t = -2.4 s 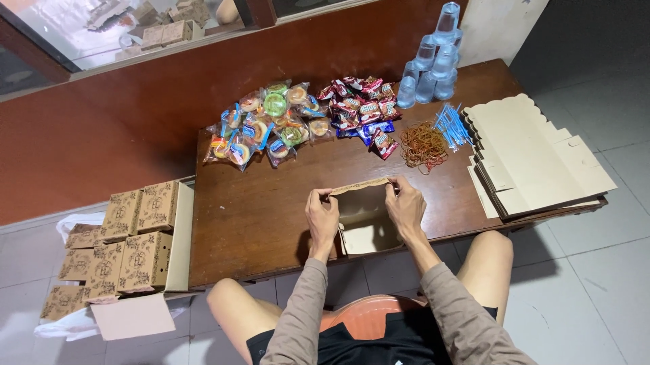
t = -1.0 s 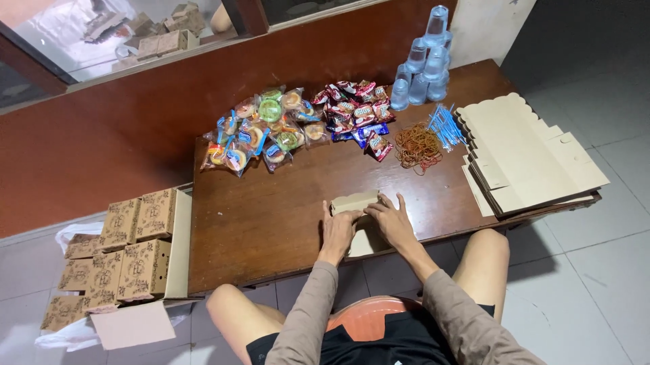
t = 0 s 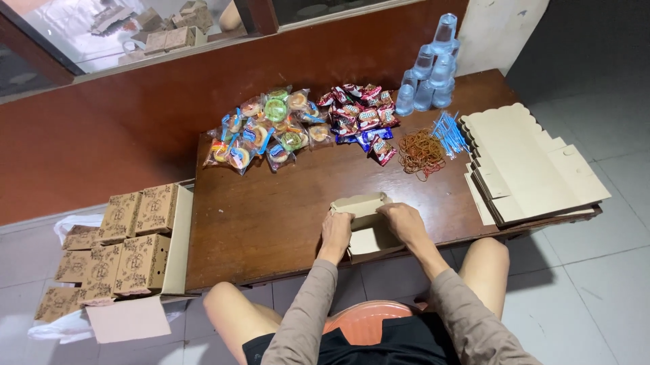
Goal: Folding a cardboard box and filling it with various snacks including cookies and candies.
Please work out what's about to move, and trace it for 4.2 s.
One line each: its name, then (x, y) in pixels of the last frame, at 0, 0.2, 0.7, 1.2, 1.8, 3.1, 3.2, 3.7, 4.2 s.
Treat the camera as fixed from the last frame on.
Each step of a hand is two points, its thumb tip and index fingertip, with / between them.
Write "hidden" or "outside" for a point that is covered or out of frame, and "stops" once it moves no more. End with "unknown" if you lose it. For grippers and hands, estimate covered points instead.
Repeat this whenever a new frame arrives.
cardboard snack box: (366, 228) (366, 228) (364, 226) (363, 225) (362, 225) (367, 220) (369, 219) (362, 215) (362, 215)
left hand: (346, 222)/(356, 219) (345, 220)/(354, 219) (340, 227)/(352, 213) (338, 227)/(352, 213) (339, 226)/(352, 212) (394, 196)/(389, 183) (389, 192)/(384, 181) (399, 94)/(389, 96) (416, 96)/(413, 85)
right hand: (390, 215)/(380, 214) (387, 215)/(379, 212) (390, 216)/(380, 209) (384, 212)/(378, 207) (385, 215)/(377, 208) (402, 112)/(407, 95) (404, 100)/(409, 88) (405, 86)/(411, 88) (405, 109)/(417, 89)

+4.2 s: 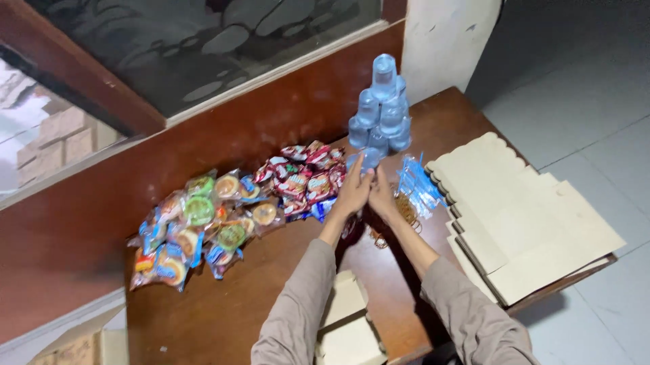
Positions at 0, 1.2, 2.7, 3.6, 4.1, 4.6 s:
sealed plastic water cup: (365, 162) (356, 335) (363, 319) stops
left hand: (372, 171)/(366, 151) (344, 345)/(343, 337) (362, 341)/(345, 323) (362, 356)/(351, 341) stops
right hand: (363, 184)/(373, 155) outside/(340, 352) outside/(364, 340) outside/(366, 341) stops

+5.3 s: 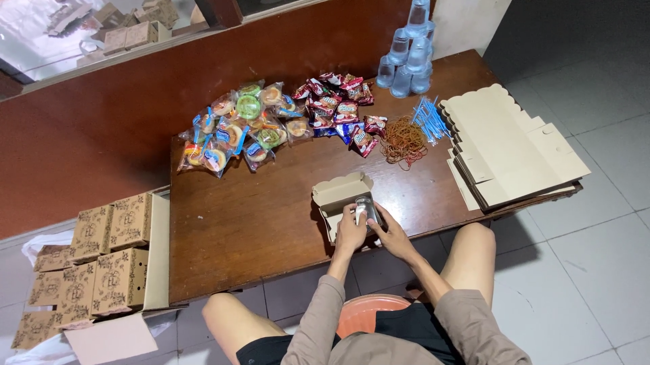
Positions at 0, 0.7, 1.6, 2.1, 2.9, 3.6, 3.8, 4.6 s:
round pastry in clear and blue wrapper: (256, 153) (256, 153) (256, 153) (269, 174) (329, 202) (341, 225) (341, 227) (340, 222)
left hand: (363, 213)/(356, 206) (356, 211)/(351, 202) (261, 169)/(245, 164) (263, 178)/(257, 178) (323, 211)/(307, 199) (334, 227)/(325, 223) (335, 226)/(327, 229) (345, 229)/(335, 219)
right hand: (367, 219)/(372, 201) (368, 213)/(372, 197) (269, 158)/(276, 148) (266, 169)/(273, 162) (333, 206)/(339, 180) (346, 224)/(351, 218) (345, 225)/(350, 219) (347, 229)/(346, 216)

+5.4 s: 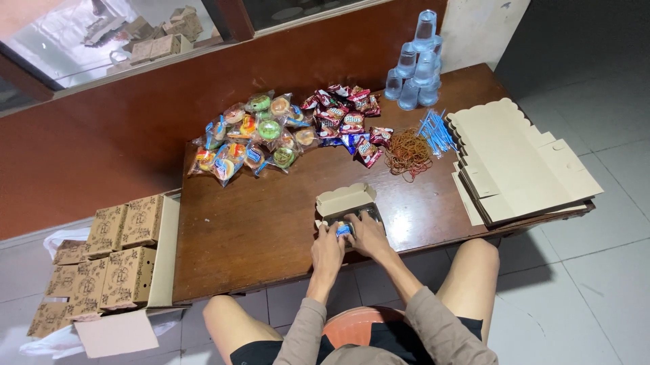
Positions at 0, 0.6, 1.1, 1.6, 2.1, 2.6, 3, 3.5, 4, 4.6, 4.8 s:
red Pilus snack packet: (368, 152) (368, 152) (368, 152) (366, 150) (362, 159) (352, 214) (348, 232) (348, 231) (345, 236) stops
left hand: (341, 238)/(336, 224) (343, 231)/(337, 226) (354, 170)/(353, 168) (359, 159)/(351, 160) (359, 155)/(353, 156) (349, 208)/(347, 198) (344, 223)/(341, 219) (342, 223)/(332, 221) (339, 233)/(339, 221) (338, 240)/(335, 224) (337, 242)/(334, 226)
right hand: (347, 236)/(346, 218) (347, 233)/(346, 217) (382, 174)/(381, 164) (369, 176)/(363, 155) (373, 165)/(373, 150) (364, 208)/(368, 195) (349, 219)/(351, 208) (352, 222)/(359, 218) (344, 236)/(344, 219) stops

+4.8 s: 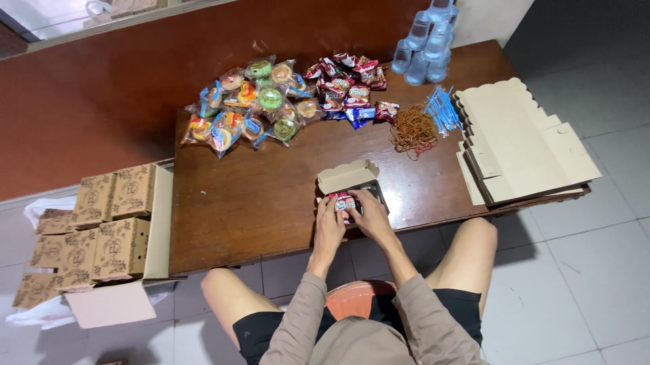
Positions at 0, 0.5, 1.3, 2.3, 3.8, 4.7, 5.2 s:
blue wrapped straw: hidden hidden hidden hidden (398, 181) (353, 211) (350, 215)
left hand: (339, 213)/(336, 197) (341, 213)/(339, 199) (309, 211)/(311, 202) (308, 219)/(311, 213) (306, 220)/(309, 220) stops
right hand: (347, 209)/(347, 192) (348, 209)/(348, 193) (426, 153)/(426, 143) (454, 134)/(451, 130) (399, 195)/(399, 188) (364, 212)/(359, 210) (364, 214)/(361, 213)

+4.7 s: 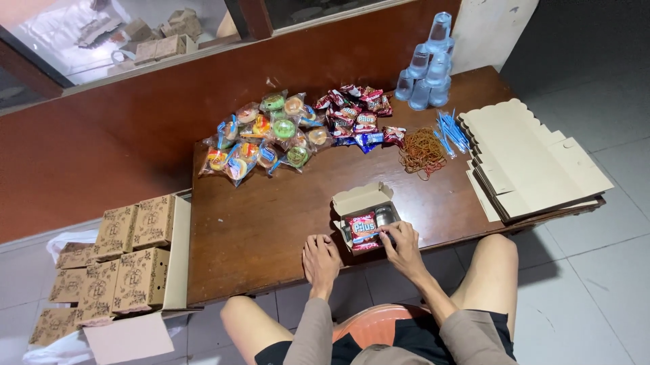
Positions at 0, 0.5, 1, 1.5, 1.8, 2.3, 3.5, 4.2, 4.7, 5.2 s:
left hand: (324, 244)/(328, 245) (326, 245)/(328, 245) (326, 246)/(328, 245) (326, 246)/(328, 245) (327, 246)/(328, 245) (327, 246)/(328, 246) (337, 229)/(337, 231) (348, 221)/(345, 223) (358, 213)/(352, 222) (344, 221)/(346, 210)
right hand: (381, 234)/(377, 232) (381, 236)/(379, 235) (383, 235)/(380, 238) (383, 237)/(379, 237) (383, 237)/(378, 236) (392, 227)/(386, 225) (402, 218)/(403, 209) (396, 219)/(397, 212) (391, 209)/(396, 200) (404, 204)/(395, 199)

